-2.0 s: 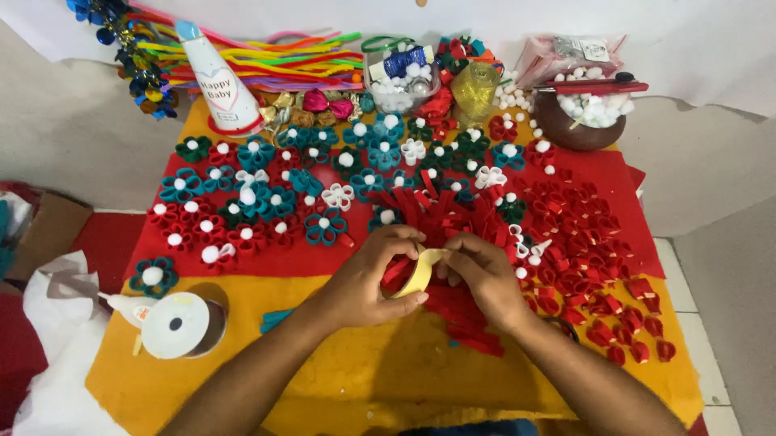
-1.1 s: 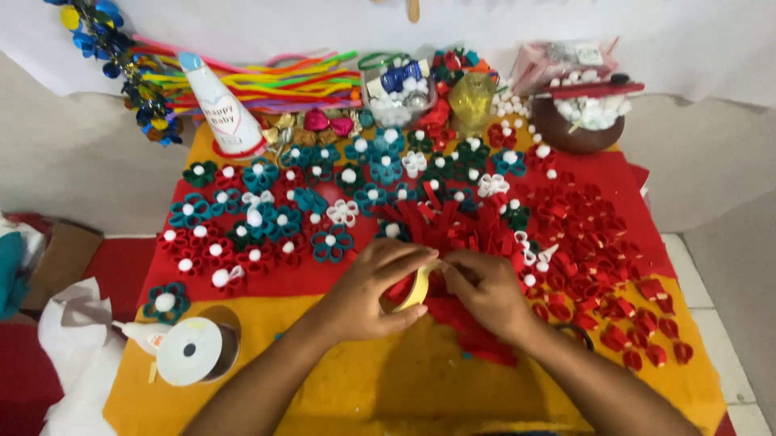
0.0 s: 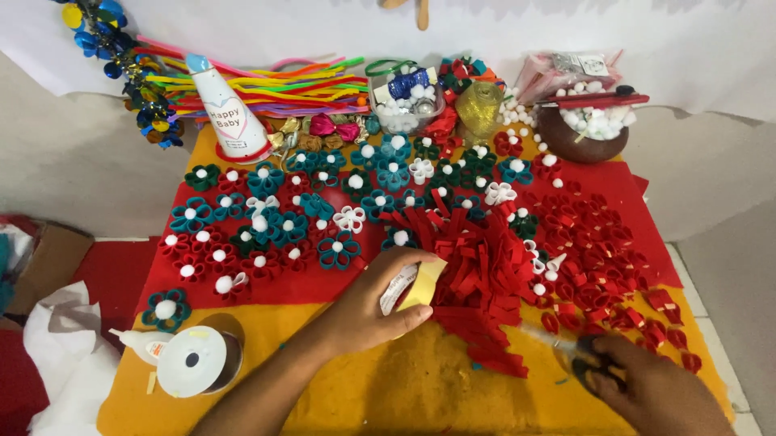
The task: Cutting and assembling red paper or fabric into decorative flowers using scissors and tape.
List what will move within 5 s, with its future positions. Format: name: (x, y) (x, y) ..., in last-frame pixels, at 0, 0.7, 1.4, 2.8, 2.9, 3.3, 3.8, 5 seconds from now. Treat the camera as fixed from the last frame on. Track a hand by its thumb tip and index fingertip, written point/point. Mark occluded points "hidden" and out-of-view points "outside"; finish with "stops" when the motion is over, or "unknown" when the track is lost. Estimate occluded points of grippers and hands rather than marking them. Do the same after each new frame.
roll of yellow tape: (411, 286) (420, 304) (426, 309) (402, 293) (402, 293) (402, 292) (405, 291) (404, 297)
black-handled scissors: (572, 352) (475, 280) (485, 277) (484, 303) (484, 302) (483, 302) (485, 301) (494, 287)
left hand: (428, 309)/(436, 262) (437, 328)/(451, 270) (441, 337)/(445, 288) (422, 320)/(435, 255) (422, 319)/(434, 255) (421, 318)/(433, 254) (422, 316)/(433, 252) (422, 324)/(429, 278)
right hand: (590, 376)/(589, 353) (454, 302)/(450, 280) (462, 294)/(464, 299) (480, 326)/(485, 328) (479, 325)/(486, 328) (478, 326)/(491, 327) (477, 318)/(488, 329) (483, 309)/(468, 298)

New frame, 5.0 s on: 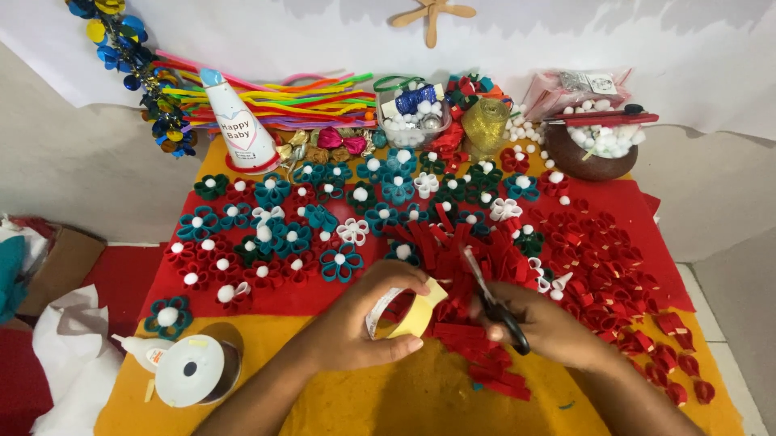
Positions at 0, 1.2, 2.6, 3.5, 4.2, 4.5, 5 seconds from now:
roll of yellow tape: (401, 314) (410, 331) (401, 379) (390, 380) stops
black-handled scissors: (495, 305) (472, 328) (483, 283) (454, 308) (459, 292) (515, 376) (503, 404)
small piece of yellow tape: hidden hidden hidden (426, 308) (402, 281) (391, 269) (404, 271)
left hand: (419, 342)/(427, 295) (430, 358)/(444, 312) (405, 430)/(436, 381) (422, 311)/(418, 305) (382, 262)/(390, 261) (383, 263)/(389, 268) (399, 280)/(403, 268)
right hand: (484, 327)/(469, 316) (474, 359)/(460, 344) (477, 310)/(493, 264) (461, 330)/(465, 284) (473, 311)/(476, 274) (536, 392)/(519, 355) (506, 392)/(502, 388)

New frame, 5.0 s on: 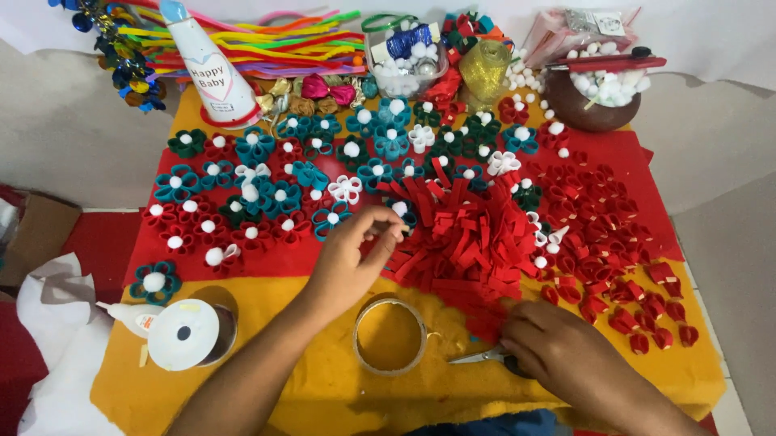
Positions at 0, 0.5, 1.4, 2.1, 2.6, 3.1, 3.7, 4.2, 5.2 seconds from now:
small piece of yellow tape: (403, 228) (413, 239) (415, 239) (413, 241) (414, 241) (415, 241) (419, 240) (416, 241) (427, 231)
left hand: (398, 238)/(401, 225) (411, 243)/(413, 237) (407, 245)/(414, 241) (407, 245)/(413, 242) (407, 246)/(413, 243) (409, 247)/(415, 247) (413, 247)/(419, 241) (412, 247)/(417, 242) (428, 269)/(429, 227)
right hand: (505, 344)/(501, 340) (447, 264)/(446, 263) (623, 202)/(615, 203) (588, 203)/(587, 202) (594, 199)/(591, 198) (601, 200)/(600, 201) (463, 301)/(453, 273) (452, 293)/(446, 281) (436, 282)/(434, 278)

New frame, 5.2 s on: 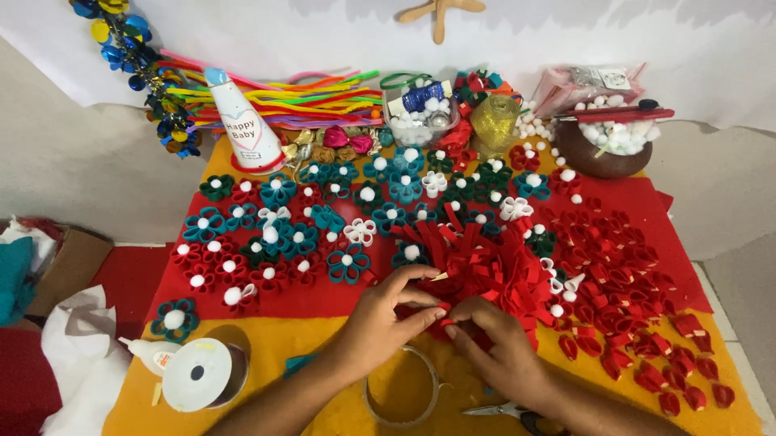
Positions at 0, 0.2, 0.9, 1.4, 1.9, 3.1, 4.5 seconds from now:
small piece of yellow tape: (440, 276) (444, 277) (447, 281) (460, 300) (462, 295) (468, 288) (451, 326)
left hand: (441, 315)/(442, 273) (440, 317)/(445, 272) (443, 321)/(448, 275) (447, 335)/(461, 291) (444, 331)/(453, 277) (446, 325)/(452, 312) (445, 321)/(451, 310)
right hand: (450, 328)/(448, 324) (453, 322)/(452, 318) (451, 321)/(452, 322) (469, 306)/(467, 293) (473, 307)/(469, 295) (465, 327)/(476, 291) (461, 322)/(465, 321)

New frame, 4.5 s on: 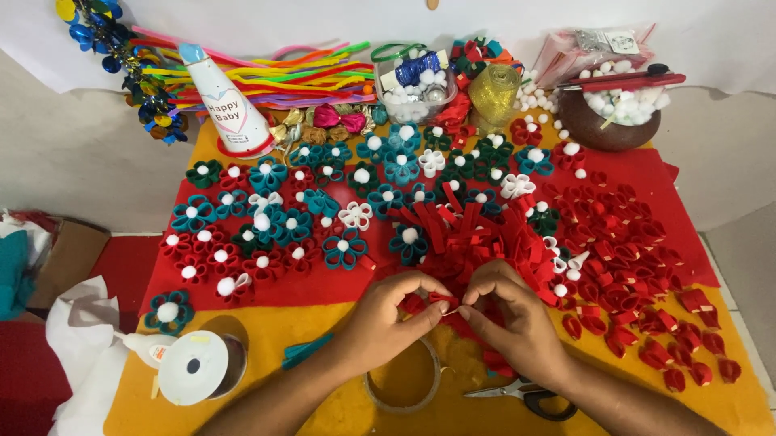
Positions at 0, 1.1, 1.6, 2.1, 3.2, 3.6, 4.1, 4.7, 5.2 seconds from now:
small piece of yellow tape: (451, 311) (456, 304) (464, 292) (453, 302) (451, 305) (454, 307) (458, 309) (462, 299) hidden

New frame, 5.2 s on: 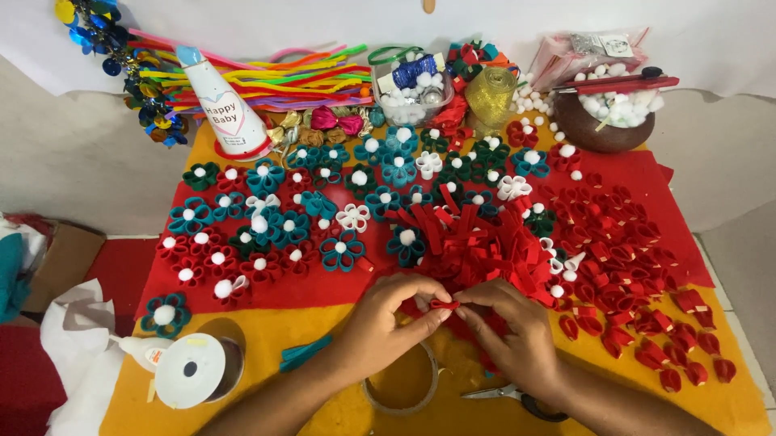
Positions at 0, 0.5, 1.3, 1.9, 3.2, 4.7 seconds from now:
red felt strip: (444, 304) (443, 305) (448, 305) (451, 298) (621, 248) hidden
left hand: (446, 315)/(449, 300) (447, 316)/(446, 300) (445, 315)/(448, 302) (440, 307)/(445, 282) (430, 293)/(435, 279) (434, 296)/(441, 285)
right hand: (459, 311)/(456, 296) (456, 316)/(456, 310) (457, 315)/(458, 307) (463, 312)/(468, 308) (585, 225)/(583, 227) (646, 223)/(614, 225)

